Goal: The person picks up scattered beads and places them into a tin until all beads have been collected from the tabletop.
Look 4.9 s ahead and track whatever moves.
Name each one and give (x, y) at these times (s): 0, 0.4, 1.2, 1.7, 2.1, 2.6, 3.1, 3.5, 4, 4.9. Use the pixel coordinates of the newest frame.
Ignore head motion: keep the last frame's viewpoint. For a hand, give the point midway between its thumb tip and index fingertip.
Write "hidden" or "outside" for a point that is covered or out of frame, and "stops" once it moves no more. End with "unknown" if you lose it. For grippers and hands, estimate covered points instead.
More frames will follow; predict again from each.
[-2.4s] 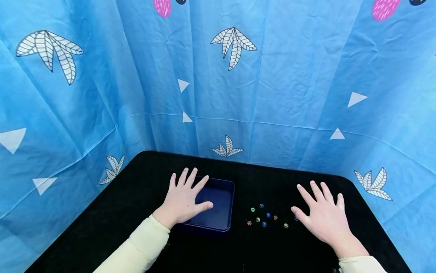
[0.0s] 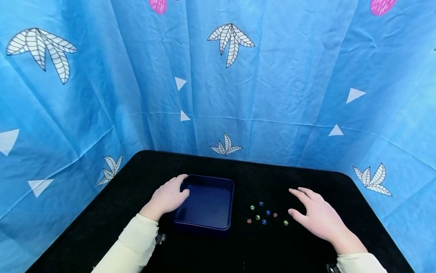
light blue glass marble: (296, 216) (296, 216) (296, 216) (296, 216) (296, 214) (287, 208) (262, 199) (242, 195) (222, 191) (199, 201)
left hand: (184, 183) (178, 191) stops
right hand: (287, 200) (290, 200) (298, 209) (294, 217) (293, 217) (283, 208) (259, 201) (239, 198) (218, 193) (207, 180)

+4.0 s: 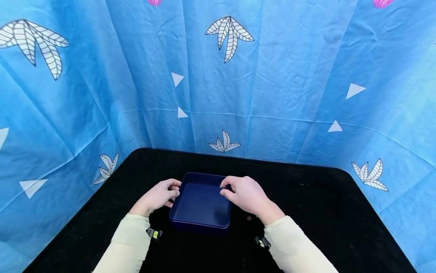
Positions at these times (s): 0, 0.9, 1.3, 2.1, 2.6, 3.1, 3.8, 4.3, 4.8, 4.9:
light blue glass marble: (221, 190) (200, 202) stops
yellow-green glass marble: (285, 219) (285, 219) (285, 219) (285, 219) (285, 219) (286, 220) (283, 214) (269, 199) (247, 188) (241, 185)
right hand: (217, 191) (206, 178) (219, 179) (260, 191) (279, 208) (283, 224) (280, 216) (266, 202) (243, 189) (237, 187)

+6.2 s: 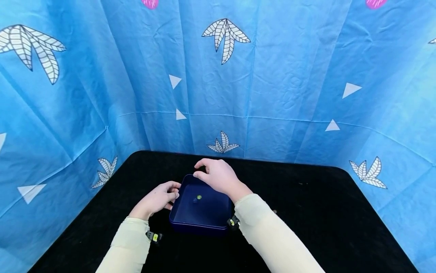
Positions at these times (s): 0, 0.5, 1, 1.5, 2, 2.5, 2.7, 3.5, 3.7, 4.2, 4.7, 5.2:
red glass marble: (275, 212) (275, 212) (275, 212) (275, 212) (275, 212) (275, 212) (275, 212) (274, 208) (273, 201) (270, 186) (247, 180) (220, 179)
right hand: (191, 172) (205, 172) (224, 178) (247, 188) (269, 195) (273, 205) (272, 209) (272, 209) (271, 202) (267, 187) (243, 181) (215, 182)

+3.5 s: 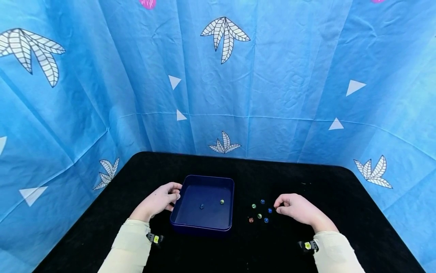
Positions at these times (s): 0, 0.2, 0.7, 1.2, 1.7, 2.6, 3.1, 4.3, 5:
red glass marble: (276, 209) (275, 202) (271, 186) (247, 181) (219, 181) (201, 188) (197, 197) stops
right hand: (274, 210) (273, 203) (269, 188) (244, 182) (215, 182) (196, 190) (203, 186) (250, 187) (265, 199)

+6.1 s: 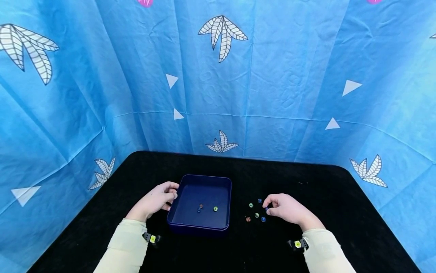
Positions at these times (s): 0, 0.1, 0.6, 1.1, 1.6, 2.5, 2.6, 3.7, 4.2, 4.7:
deep blue glass marble: (266, 209) (267, 209) (267, 207) (262, 198) (247, 189) (210, 182) (208, 183) (205, 191) stops
right hand: (263, 211) (264, 211) (264, 208) (260, 200) (244, 193) (207, 185) (205, 186) (223, 182) (241, 182) (255, 188)

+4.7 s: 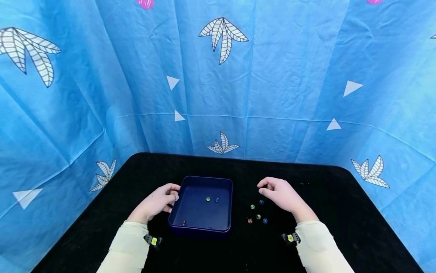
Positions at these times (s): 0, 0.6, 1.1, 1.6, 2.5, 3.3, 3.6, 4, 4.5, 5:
blue glass marble: (262, 202) (262, 202) (261, 202) (261, 202) (261, 201) (259, 197) (255, 193) (242, 188) (227, 183) (214, 182)
right hand: (256, 190) (259, 199) (258, 202) (259, 203) (260, 203) (258, 199) (253, 194) (240, 190) (224, 185) (211, 183)

